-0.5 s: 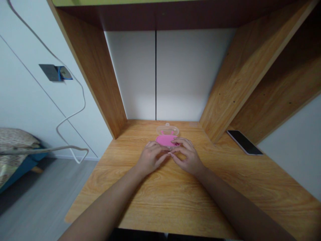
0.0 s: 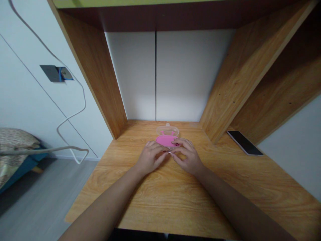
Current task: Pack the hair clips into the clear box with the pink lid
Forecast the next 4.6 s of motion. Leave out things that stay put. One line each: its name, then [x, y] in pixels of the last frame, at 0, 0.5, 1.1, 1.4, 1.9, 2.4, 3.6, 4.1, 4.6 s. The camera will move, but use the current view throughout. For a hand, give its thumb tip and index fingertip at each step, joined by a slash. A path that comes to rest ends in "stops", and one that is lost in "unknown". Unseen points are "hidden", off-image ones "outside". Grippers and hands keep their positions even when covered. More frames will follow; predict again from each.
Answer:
small pink hair clip: [169, 152] [165, 147] [158, 140] [159, 141] hidden hidden hidden hidden hidden
small pink hair clip: hidden hidden hidden hidden [169, 151] [170, 155] [163, 145] [170, 153] [170, 153]
left hand: [167, 154]/[169, 152] [163, 150]/[163, 149] [156, 143]/[156, 142] [157, 143]/[157, 142] [166, 153]/[167, 152] [169, 158]/[169, 156] [164, 145]/[163, 147] [170, 153]/[168, 154] [171, 156]/[169, 157]
right hand: [173, 154]/[171, 153] [173, 153]/[170, 149] [175, 151]/[172, 142] [175, 151]/[172, 142] [172, 152]/[170, 150] [172, 155]/[171, 154] [177, 148]/[177, 149] [173, 153]/[174, 153] [173, 153]/[172, 153]

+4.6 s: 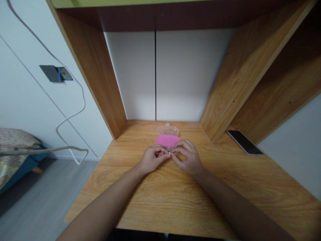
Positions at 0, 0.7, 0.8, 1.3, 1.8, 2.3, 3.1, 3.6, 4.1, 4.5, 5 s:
small pink hair clip: [170, 153] [169, 155] [168, 154] [170, 154] [169, 152] [167, 150] [160, 143] hidden hidden hidden hidden
left hand: [171, 156]/[169, 157] [170, 157]/[167, 158] [170, 158]/[167, 158] [170, 158]/[168, 158] [168, 154]/[169, 152] [165, 152]/[166, 151] [159, 147]/[160, 146] [161, 150]/[163, 143] [160, 150]/[163, 142] [160, 149]/[160, 142] [160, 148]/[160, 145]
right hand: [173, 153]/[172, 153] [171, 154]/[169, 153] [172, 154]/[168, 154] [171, 155]/[170, 154] [172, 154]/[171, 153] [172, 153]/[170, 152] [171, 152]/[168, 149] [172, 152]/[168, 149] [172, 152]/[168, 145] [170, 157]/[167, 140] [168, 160]/[163, 142]

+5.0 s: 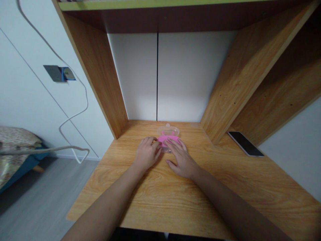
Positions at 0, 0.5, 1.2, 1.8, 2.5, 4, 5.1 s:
left hand: [161, 148]/[161, 146] [161, 148]/[161, 143] [161, 147]/[161, 140] [134, 133]/[147, 129] [146, 142]/[152, 139] [151, 150]/[151, 152] [152, 146]/[152, 148]
right hand: [169, 160]/[164, 143] [169, 161]/[163, 143] [192, 146]/[190, 129] [214, 136]/[194, 128] [211, 135]/[192, 129] [205, 135]/[191, 130] [203, 136]/[191, 130]

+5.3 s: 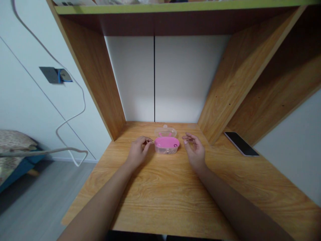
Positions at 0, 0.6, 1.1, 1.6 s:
left hand: [151, 142]/[151, 144] [166, 155]/[168, 154] [166, 151]/[164, 151] [165, 148]/[161, 147]
right hand: [187, 140]/[188, 134] [168, 158]/[167, 155] [172, 153]/[172, 152] [175, 148]/[175, 150]

